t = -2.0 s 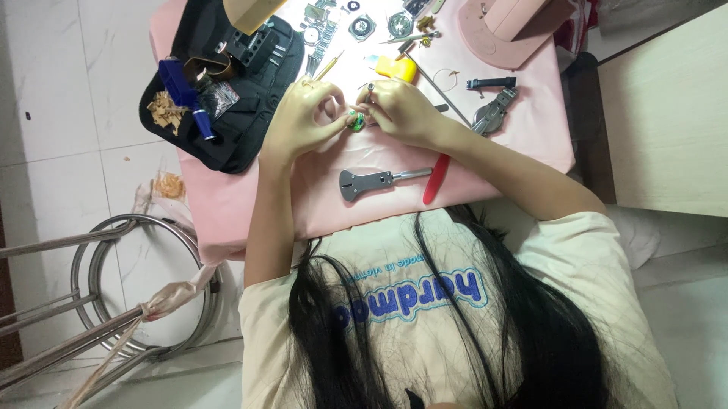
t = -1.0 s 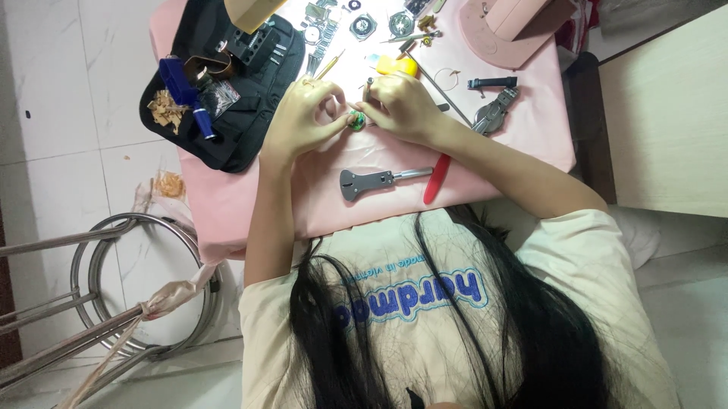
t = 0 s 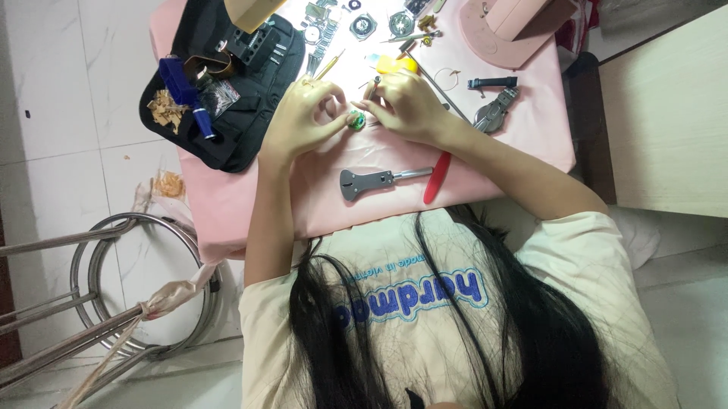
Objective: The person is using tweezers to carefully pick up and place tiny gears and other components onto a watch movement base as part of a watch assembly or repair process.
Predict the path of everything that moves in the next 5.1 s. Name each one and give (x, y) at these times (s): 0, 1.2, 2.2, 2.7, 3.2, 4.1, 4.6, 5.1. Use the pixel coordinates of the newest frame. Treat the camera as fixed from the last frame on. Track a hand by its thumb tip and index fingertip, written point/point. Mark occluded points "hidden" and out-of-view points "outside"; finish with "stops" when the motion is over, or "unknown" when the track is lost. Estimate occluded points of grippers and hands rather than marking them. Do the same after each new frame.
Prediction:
metal tweezers: hidden (388, 124) (383, 101) (379, 112) (378, 113) (379, 117) (377, 108) (377, 117)
left hand: (357, 114)/(340, 108) (338, 109)/(331, 94) (346, 118)/(337, 79) (346, 118)/(337, 82) (347, 118)/(338, 83) (344, 115)/(338, 81) (341, 110)/(335, 77) (339, 109)/(335, 78)
right hand: (361, 102)/(366, 102) (398, 127)/(399, 119) (381, 107)/(381, 90) (381, 107)/(398, 106) (379, 113)/(398, 107) (382, 109)/(398, 107) (385, 95)/(399, 102) (375, 111)/(397, 109)

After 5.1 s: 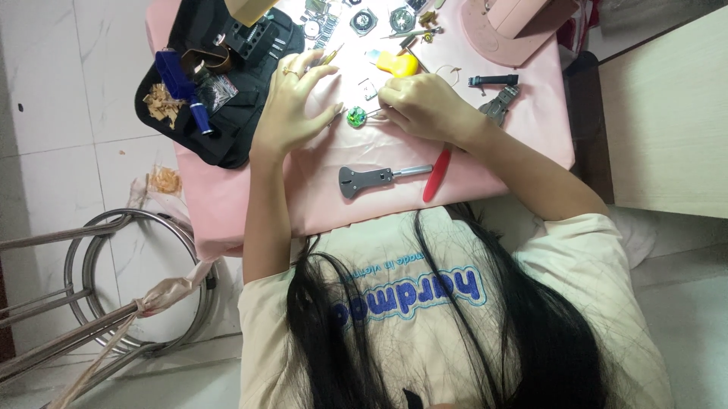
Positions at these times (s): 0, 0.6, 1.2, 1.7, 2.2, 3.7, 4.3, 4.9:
green round watch circuit board: (356, 117) (356, 117) (356, 115) (364, 119) (366, 121) (367, 92) (364, 119) (363, 123)
metal tweezers: (378, 114) (381, 115) (375, 112) (385, 112) (384, 115) (388, 93) (380, 116) (378, 118)
left hand: (340, 106)/(336, 74) (341, 107)/(336, 75) (343, 114)/(338, 79) (349, 114)/(344, 81) stops
right hand: (376, 109)/(398, 106) (388, 102)/(405, 104) (378, 106)/(399, 107) (383, 114)/(403, 107) (381, 118)/(402, 110) (383, 94)/(402, 89) (375, 115)/(398, 110) (373, 115)/(396, 112)

